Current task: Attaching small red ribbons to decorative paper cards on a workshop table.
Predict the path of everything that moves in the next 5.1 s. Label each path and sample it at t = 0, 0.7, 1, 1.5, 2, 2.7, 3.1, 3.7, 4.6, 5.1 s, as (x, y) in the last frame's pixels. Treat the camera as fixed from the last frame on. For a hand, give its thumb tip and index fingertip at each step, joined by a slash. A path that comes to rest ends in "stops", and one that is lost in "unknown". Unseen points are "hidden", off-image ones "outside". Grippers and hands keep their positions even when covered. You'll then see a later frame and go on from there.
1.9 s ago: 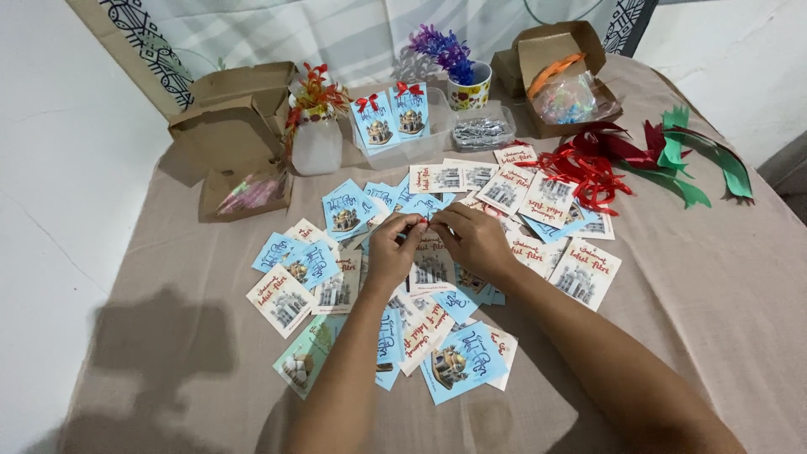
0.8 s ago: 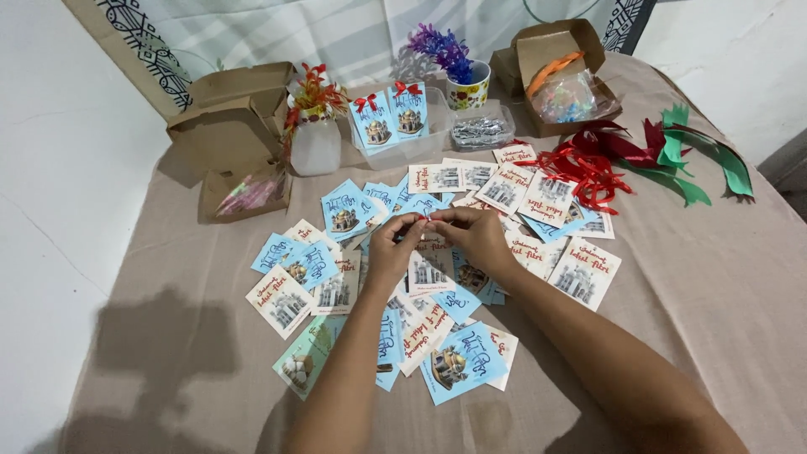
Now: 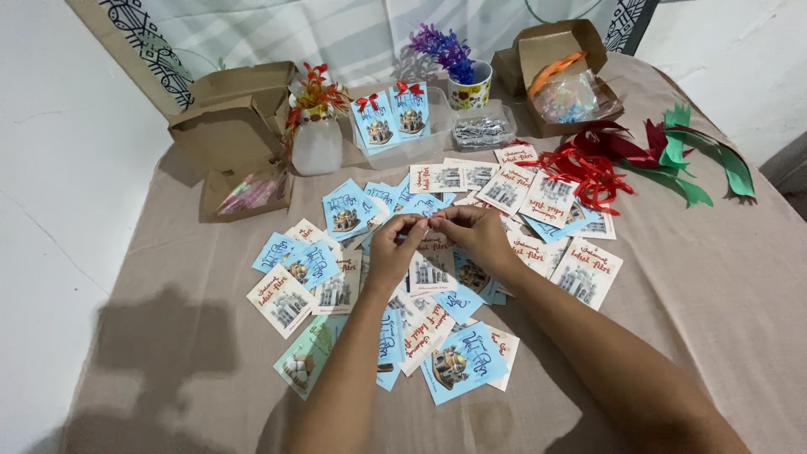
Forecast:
small red ribbon: (430, 221) (423, 236) (423, 246) (423, 236) (426, 238) (429, 224) (430, 220) (440, 227) (429, 221) (425, 220)
left hand: (423, 220)/(427, 221) (420, 222)/(425, 223) (421, 232)/(424, 238) (419, 219)/(418, 223) (415, 219)/(417, 221) (419, 215)/(423, 218) (424, 220)/(427, 222) (435, 227)/(438, 230) (425, 218)/(430, 221) (425, 218)/(430, 222)
right hand: (430, 222)/(430, 218) (429, 237)/(425, 238) (430, 247)/(425, 250) (429, 234)/(424, 235) (430, 241)/(426, 245) (436, 223)/(433, 226) (440, 212)/(434, 215) (439, 216)/(436, 227) (435, 223)/(431, 212) (437, 222)/(434, 217)

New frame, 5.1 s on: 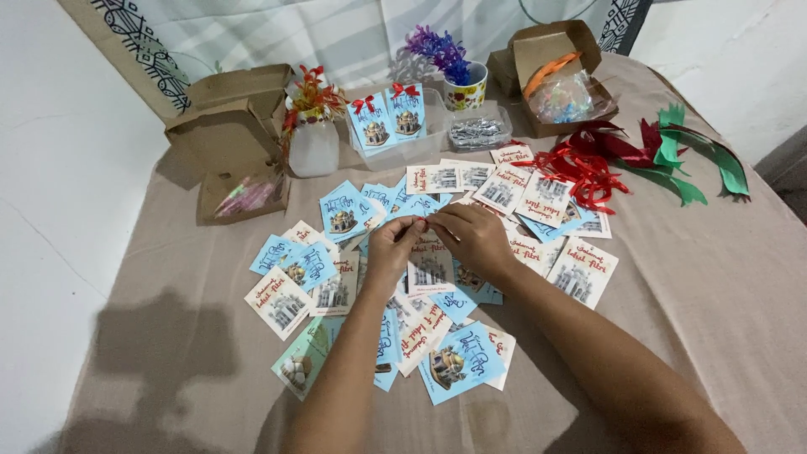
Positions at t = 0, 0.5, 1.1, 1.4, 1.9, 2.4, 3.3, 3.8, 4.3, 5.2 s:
small red ribbon: (422, 221) (425, 222) (417, 232) (414, 235) (414, 236) (423, 220) (426, 217) (418, 216) (424, 225) (429, 229)
left hand: (422, 219)/(427, 222) (420, 223)/(426, 223) (415, 213)/(425, 233) (414, 216)/(417, 231) (413, 215)/(420, 226) (423, 219)/(422, 218) (419, 217)/(420, 215) (424, 219)/(421, 212) (435, 230)/(430, 219) (439, 235)/(428, 216)
right hand: (434, 222)/(431, 218) (433, 226)/(433, 220) (428, 231)/(423, 226) (423, 235)/(418, 231) (426, 232)/(421, 227) (431, 225)/(428, 216) (435, 218)/(431, 214) (431, 225)/(428, 218) (436, 222)/(431, 224) (438, 219)/(431, 228)

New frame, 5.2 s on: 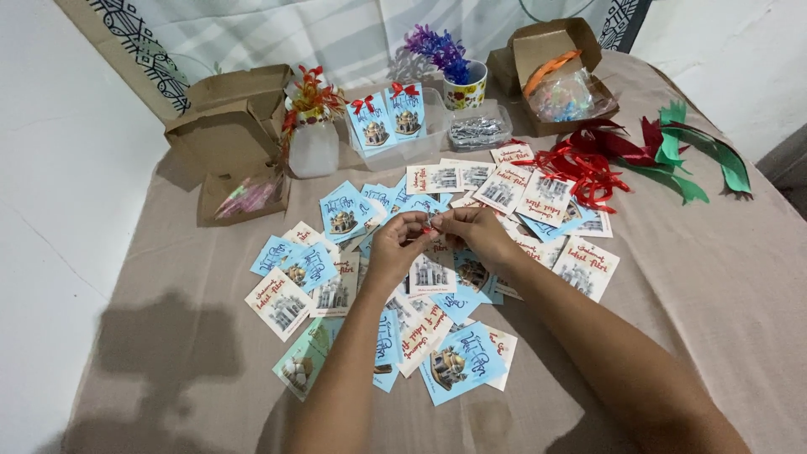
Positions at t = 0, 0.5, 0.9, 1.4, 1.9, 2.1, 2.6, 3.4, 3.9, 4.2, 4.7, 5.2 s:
left hand: (439, 235)/(427, 217) (436, 232)/(425, 220) (429, 228)/(429, 222) (435, 227)/(434, 230) (432, 235)/(433, 238) (434, 236)/(434, 242) (445, 245)/(443, 243) (439, 240)/(437, 243) (431, 228)/(432, 230) (428, 227)/(429, 224) (423, 225)/(429, 223) (407, 212)/(420, 217)

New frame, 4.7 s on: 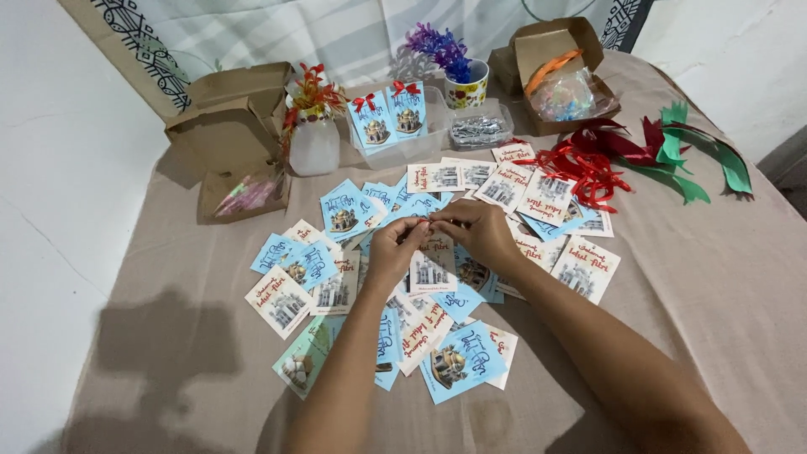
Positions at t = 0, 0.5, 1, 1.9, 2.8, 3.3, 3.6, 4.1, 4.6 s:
small red ribbon: (427, 221) (418, 227) (415, 231) (422, 219) (415, 233) (417, 226) (422, 220) stops
left hand: (425, 223)/(430, 222) (409, 210)/(421, 215) (411, 213)/(417, 203) (430, 222)/(431, 220) (414, 216)/(418, 225) (403, 205)/(417, 220) (421, 218)/(423, 220) (421, 219)/(423, 218) (434, 227)/(427, 218)

